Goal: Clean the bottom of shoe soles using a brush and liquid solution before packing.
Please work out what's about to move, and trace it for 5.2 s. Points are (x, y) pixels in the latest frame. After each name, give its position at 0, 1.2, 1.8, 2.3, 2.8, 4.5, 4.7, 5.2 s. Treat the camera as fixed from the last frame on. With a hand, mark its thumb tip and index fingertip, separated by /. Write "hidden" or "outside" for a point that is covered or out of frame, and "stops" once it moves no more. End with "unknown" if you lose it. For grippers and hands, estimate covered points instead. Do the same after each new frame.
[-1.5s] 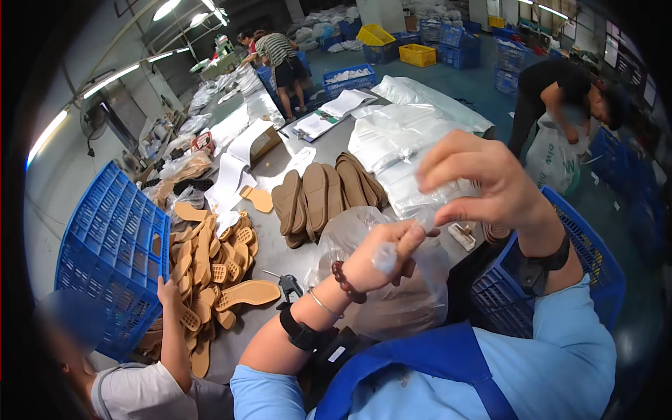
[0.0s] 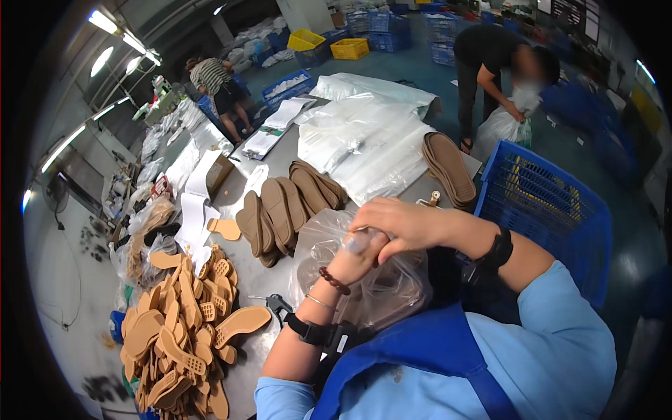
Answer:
clear plastic bag of soles: (362, 278) (352, 280) (407, 82) hidden hidden hidden hidden hidden
metal clip brush with white pad: (429, 202) (429, 202) (429, 202) (429, 202) (425, 216) outside outside outside
left hand: (381, 236)/(386, 231) (294, 309)/(283, 291) (317, 138)/(314, 129) (369, 147)/(364, 133) (329, 364)/(314, 359) outside outside outside
right hand: (374, 260)/(361, 237) (362, 248)/(363, 240) (453, 33)/(441, 25) (428, 107)/(425, 96) (428, 211)/(426, 203) outside outside outside

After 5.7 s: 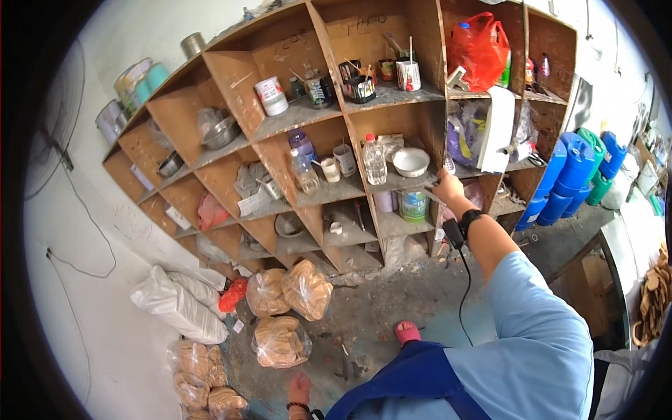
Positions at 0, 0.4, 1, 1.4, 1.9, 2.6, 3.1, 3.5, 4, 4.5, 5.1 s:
metal clip brush with white pad: (434, 194) (415, 155) (406, 156) (424, 167) outside outside outside hidden hidden hidden hidden
left hand: (308, 382)/(303, 373) (306, 410)/(307, 401) (285, 388)/(284, 378) (265, 342)/(267, 332) (340, 307)/(347, 300) (465, 403)/(473, 396) outside/(512, 418) unknown
right hand: (436, 187)/(440, 175) (422, 155)/(420, 149) (409, 162)/(407, 154) (427, 168)/(438, 167) outside outside outside unknown

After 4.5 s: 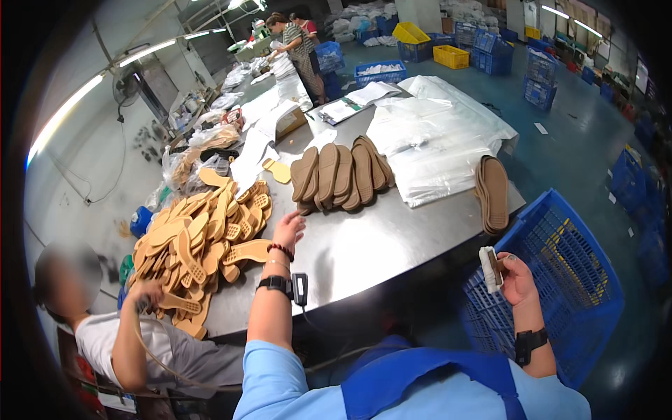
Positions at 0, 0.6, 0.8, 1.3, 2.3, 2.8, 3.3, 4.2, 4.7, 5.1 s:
metal clip brush with white pad: (491, 269) (461, 215) (438, 189) (350, 181) (332, 179) (346, 179) (363, 179) (401, 197) (336, 170) (346, 190)
brown shoe sole: (303, 173) (305, 175) (302, 166) (326, 186) (343, 206) (340, 200) (338, 209) (309, 211) stops
brown shoe sole: hidden hidden hidden hidden (307, 158) (307, 158) (307, 158) (311, 184) (338, 172) (343, 206)
left hand: (298, 217)/(299, 212) (305, 183)/(295, 176) (306, 180)/(308, 173) (321, 203)/(332, 196) (348, 229)/(348, 222) (335, 243)/(338, 226) (331, 250)/(337, 233) (315, 198)/(308, 195) (345, 203)/(337, 180) (345, 222)/(339, 206)
right hand: (506, 261)/(502, 255) (474, 206)/(470, 202) (450, 179)/(446, 175) (359, 186)/(350, 160) (337, 183)/(330, 161) (341, 173)/(336, 165) (362, 168)/(358, 165) (400, 191)/(401, 180) (341, 171)/(339, 152) (346, 187)/(347, 172)

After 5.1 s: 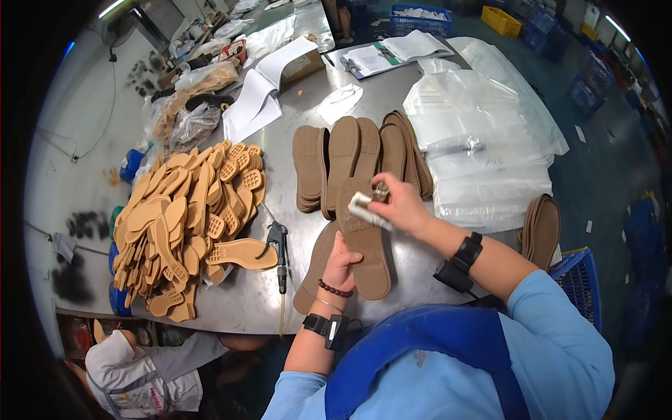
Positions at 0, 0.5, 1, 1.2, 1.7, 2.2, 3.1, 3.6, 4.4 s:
metal clip brush with white pad: (370, 208) (358, 219) (381, 182) (380, 259) (400, 213) (424, 211) (439, 223) (440, 224) (420, 203)
brown shoe sole: (363, 238) (366, 251) (365, 260) (356, 263) (355, 274) (294, 288) (311, 281) (316, 276) (316, 276)
brown shoe sole: (342, 157) (342, 157) (342, 157) (342, 157) (342, 157) (342, 157) (342, 157) (349, 161) (324, 195)
left hand: (361, 255)/(356, 223) (359, 263)/(348, 224) (343, 266)/(344, 227) (333, 266)/(336, 230) (329, 280)/(323, 251) (285, 283)/(288, 264) (313, 283)/(291, 253) (345, 184)/(344, 183) (334, 222)/(337, 191)
right hand: (370, 205)/(376, 181) (365, 224)/(361, 197) (393, 189)/(398, 166) (397, 255)/(391, 248) (409, 216)/(418, 192) (426, 213)/(430, 192) (441, 222)/(447, 203) (441, 226)/(448, 206) (426, 205)/(430, 182)

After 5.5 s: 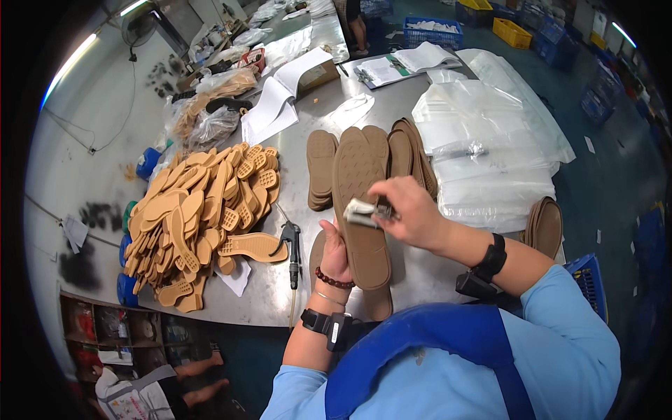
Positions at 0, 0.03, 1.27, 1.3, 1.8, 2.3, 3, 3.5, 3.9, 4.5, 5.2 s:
metal clip brush with white pad: (366, 212) (364, 227) (416, 193) (422, 194) (436, 203) (397, 204) (402, 267) (443, 213) (452, 220) (397, 149) (437, 194)
brown shoe sole: (361, 208) (360, 206) (317, 280) (319, 279) (322, 266) (328, 239) stops
brown shoe sole: hidden hidden (353, 168) (353, 168) (359, 167) (380, 178) (358, 204) (365, 272) (365, 272) (365, 272) hidden
brown shoe sole: hidden hidden hidden hidden hidden hidden (380, 158) (380, 158) (351, 163) (415, 178) (365, 254)
left hand: (322, 218)/(356, 200) (321, 218)/(354, 197) (315, 284)/(306, 267) (316, 288)/(306, 271) (361, 172)/(345, 164) (364, 182)/(374, 168) (348, 216)/(346, 192) (351, 266)/(342, 268) (353, 186)/(342, 181) (395, 230)/(398, 183) (348, 269)/(351, 257)
right hand: (379, 224)/(375, 201) (378, 230)/(371, 207) (420, 190)/(424, 172) (424, 191)/(428, 173) (441, 204)/(446, 184) (413, 204)/(415, 177) (411, 268)/(400, 249) (449, 216)/(450, 190) (456, 226)/(460, 201) (404, 157)/(408, 130) (441, 197)/(447, 173)

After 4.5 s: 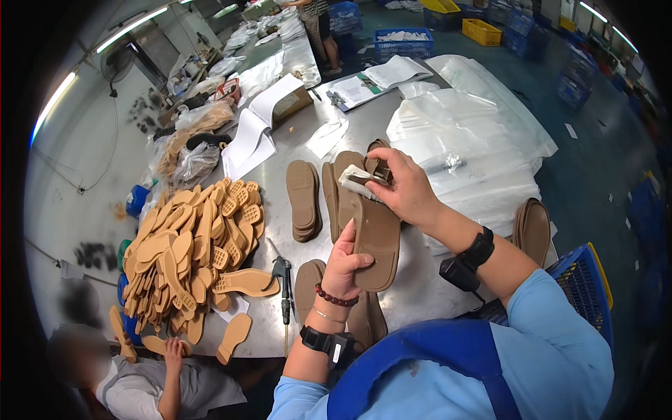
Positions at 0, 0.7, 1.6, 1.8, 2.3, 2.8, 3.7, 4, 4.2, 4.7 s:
metal clip brush with white pad: (363, 181) (412, 217) (434, 234) (454, 215) (378, 212) (399, 228) (449, 240) (441, 243) (448, 231) (367, 211)
brown shoe sole: (369, 224) (340, 291) (363, 307) (363, 307) (363, 307) (363, 307) hidden hidden hidden hidden
brown shoe sole: (349, 192) (349, 192) (353, 190) (365, 190) (366, 229) (365, 296) (362, 309) stops
brown shoe sole: hidden hidden hidden hidden (318, 208) (318, 208) (331, 199) (324, 204) (331, 203) (375, 233)
left hand: (372, 260)/(370, 212) (335, 299)/(337, 286) (351, 188)/(335, 176) (368, 193)/(366, 175) (368, 243)/(369, 214) (358, 301)/(352, 284) (334, 204)/(316, 193) (330, 199)/(320, 194) (331, 211)/(331, 189) (323, 229)/(347, 204)
right hand: (372, 187)/(372, 161) (417, 218)/(419, 194) (436, 237)/(439, 212) (455, 217)/(462, 193) (389, 208)/(389, 184) (400, 230)/(397, 205) (450, 242)/(451, 220) (445, 243)/(448, 220) (450, 229)/(452, 206) (377, 224)/(376, 198)

